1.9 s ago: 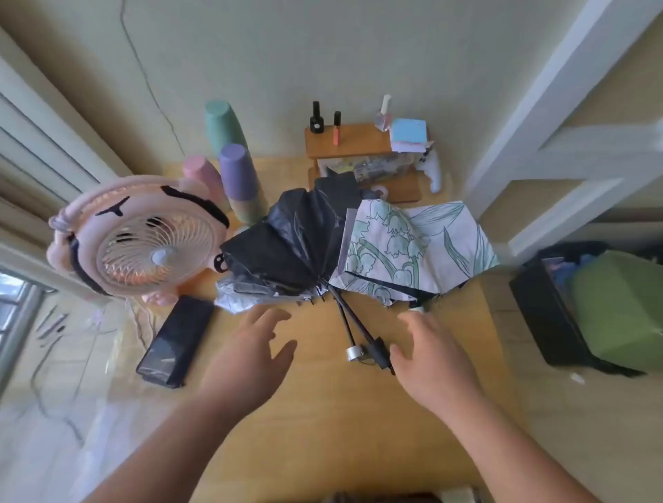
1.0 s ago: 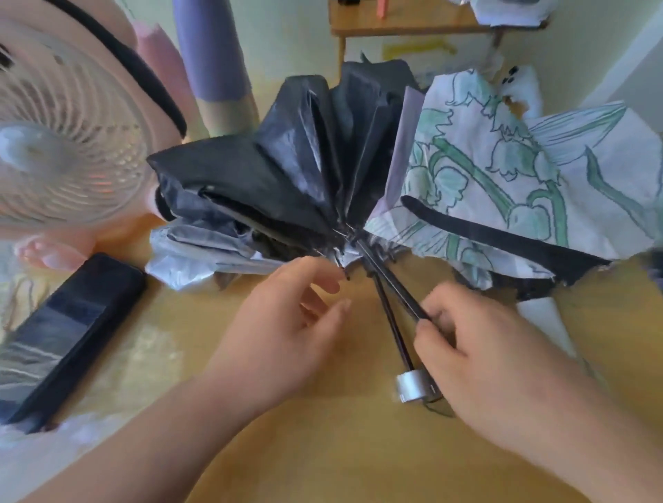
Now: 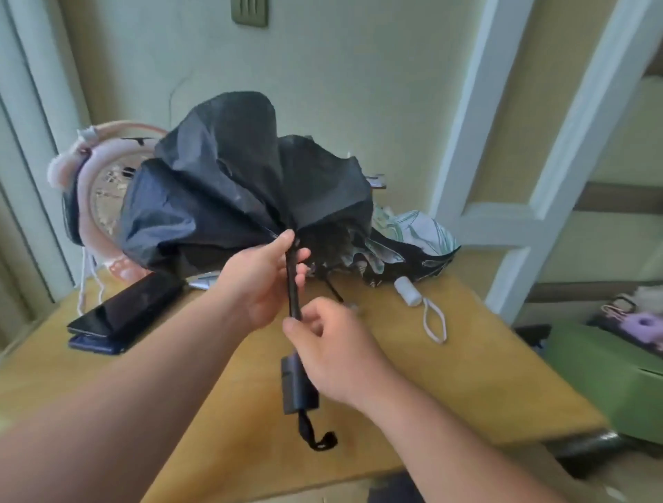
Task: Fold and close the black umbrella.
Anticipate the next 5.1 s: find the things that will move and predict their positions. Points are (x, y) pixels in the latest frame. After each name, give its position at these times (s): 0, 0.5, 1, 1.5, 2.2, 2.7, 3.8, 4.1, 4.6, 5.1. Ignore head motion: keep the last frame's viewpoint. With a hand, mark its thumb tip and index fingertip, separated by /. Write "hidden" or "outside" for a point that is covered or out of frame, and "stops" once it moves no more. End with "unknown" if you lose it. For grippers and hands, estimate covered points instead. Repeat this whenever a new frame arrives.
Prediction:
black folding umbrella: (254, 197) (276, 200) (290, 227) (329, 121) (275, 270) (276, 288) (257, 297) (265, 299) (253, 306) (242, 305)
left hand: (293, 232)/(301, 245) (288, 264)/(298, 268) (308, 282)/(306, 282) (252, 243)/(252, 240) (236, 245)/(242, 231) (261, 306)/(253, 301) (275, 312)/(271, 252) (272, 331)/(270, 309) (250, 250)/(259, 273) (243, 251)/(227, 217)
right hand: (287, 314)/(293, 332) (297, 246)/(305, 240) (314, 264)/(317, 243) (334, 162)/(343, 105) (332, 277)/(307, 278) (331, 300)/(330, 291) (387, 307)/(378, 290) (379, 309)/(370, 303) (360, 314)/(369, 306) (278, 318)/(273, 277)

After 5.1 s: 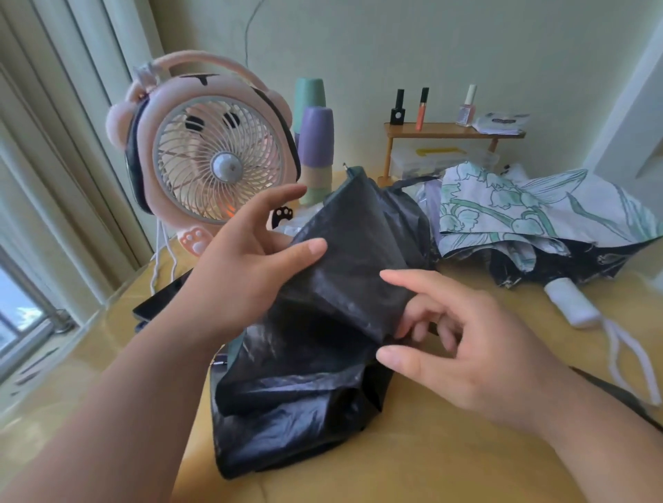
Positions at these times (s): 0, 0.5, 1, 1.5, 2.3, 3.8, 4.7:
black folding umbrella: (326, 311) (323, 307) (321, 307) (325, 310) (328, 308) (292, 342) (300, 344)
left hand: (333, 242)/(310, 185) (317, 223)/(307, 177) (320, 226)/(313, 189) (327, 231)/(324, 202) (319, 232)/(316, 214) (251, 391)/(263, 375) (271, 357)/(264, 348)
right hand: (385, 360)/(376, 285) (389, 306)/(402, 280) (399, 288)/(413, 276) (390, 298)/(399, 265) (410, 303)/(413, 266) (355, 394)/(343, 394) (338, 361)/(348, 336)

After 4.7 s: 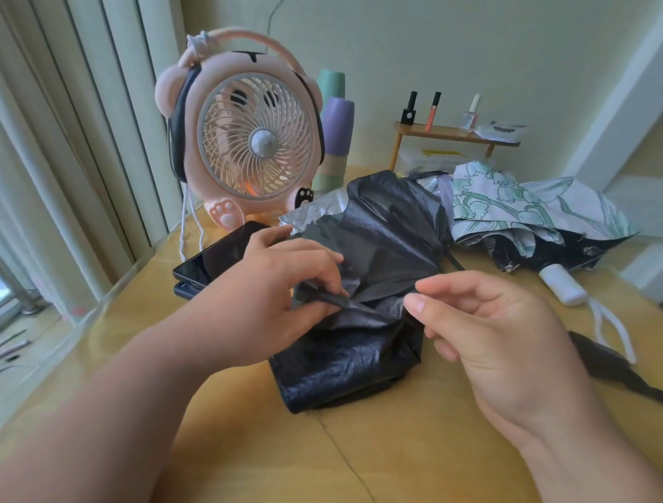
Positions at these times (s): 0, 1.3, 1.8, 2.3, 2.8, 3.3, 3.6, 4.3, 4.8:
left hand: (332, 307)/(331, 296) (312, 273)/(324, 266) (300, 299)/(304, 299) (311, 389)/(326, 348) (340, 262)/(336, 260) (318, 276)/(321, 275) (330, 307)/(332, 271) (345, 266)/(351, 247) (343, 290)/(353, 255)
right hand: (408, 302)/(417, 281) (396, 354)/(413, 327) (373, 384)/(384, 326) (396, 356)/(387, 352) (396, 317)/(414, 316) (415, 311)/(438, 285) (394, 330)/(393, 322) (397, 366)/(416, 358) (373, 356)/(387, 339)

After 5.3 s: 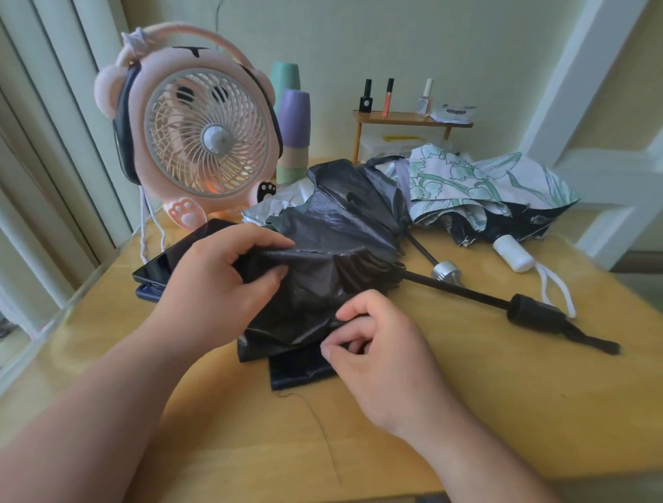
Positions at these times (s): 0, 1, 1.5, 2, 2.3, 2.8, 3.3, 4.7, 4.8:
black folding umbrella: (326, 272) (319, 268) (327, 270) (320, 273) (316, 275) (335, 271) (356, 266) (347, 274) (352, 270)
left hand: (281, 268)/(292, 245) (244, 326)/(207, 275) (293, 318)/(292, 317) (226, 279)/(234, 268) (227, 295)/(225, 286) (229, 314)/(222, 299) (399, 377)/(399, 278) (386, 273)/(374, 243) (388, 273)/(377, 237)
right hand: (328, 342)/(337, 321) (347, 295)/(348, 311) (366, 300)/(367, 310) (354, 312)/(371, 285) (308, 336)/(351, 266) (353, 320)/(357, 268) (424, 288)/(420, 283) (395, 271)/(421, 260) (402, 266)/(425, 253)

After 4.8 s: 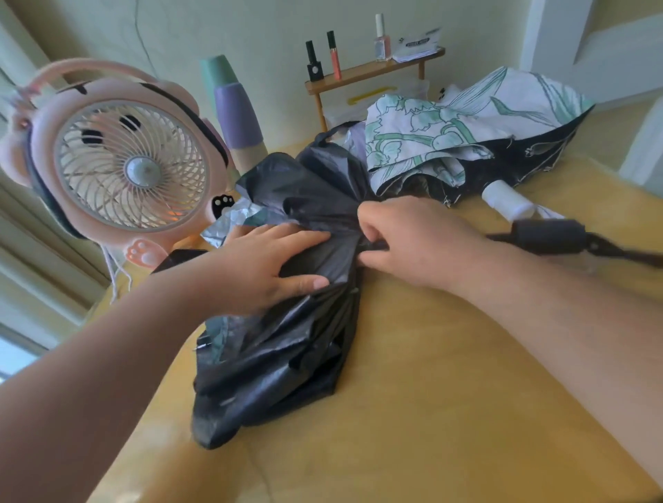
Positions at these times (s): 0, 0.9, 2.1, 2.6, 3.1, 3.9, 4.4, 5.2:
black folding umbrella: (295, 280) (272, 294) (275, 283) (274, 284) (275, 276) (276, 283) (294, 289) (301, 278)
left hand: (328, 278)/(329, 230) (245, 445)/(198, 403) (257, 374)/(197, 323) (248, 364)/(190, 298) (252, 357)/(188, 276) (264, 381)/(215, 314) (304, 239)/(307, 185) (304, 275)/(302, 226)
right hand: (357, 259)/(378, 239) (355, 388)/(343, 325) (345, 345)/(353, 287) (350, 340)/(349, 296) (329, 329)/(351, 265) (347, 352)/(359, 285) (387, 227)/(367, 216) (356, 225)/(349, 230)

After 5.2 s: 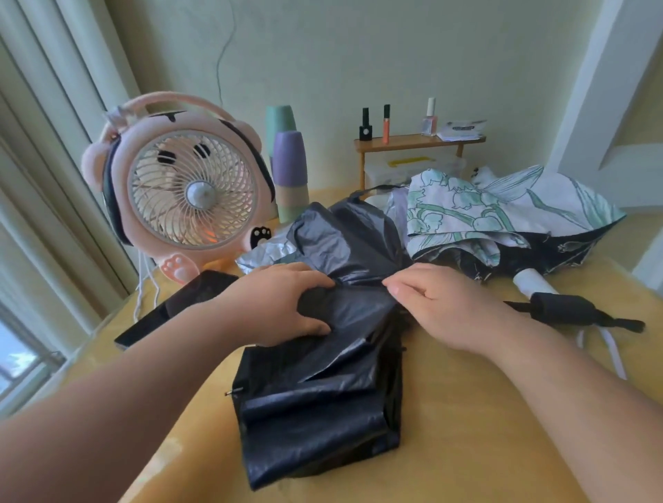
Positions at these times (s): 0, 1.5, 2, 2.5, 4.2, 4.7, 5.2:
black folding umbrella: (331, 327) (335, 349) (323, 289) (303, 188) (304, 229) (332, 276) (354, 219)
left hand: (335, 324)/(339, 276) (252, 386)/(323, 298) unknown
right hand: (395, 286)/(384, 288) (402, 305)/(377, 283) unknown

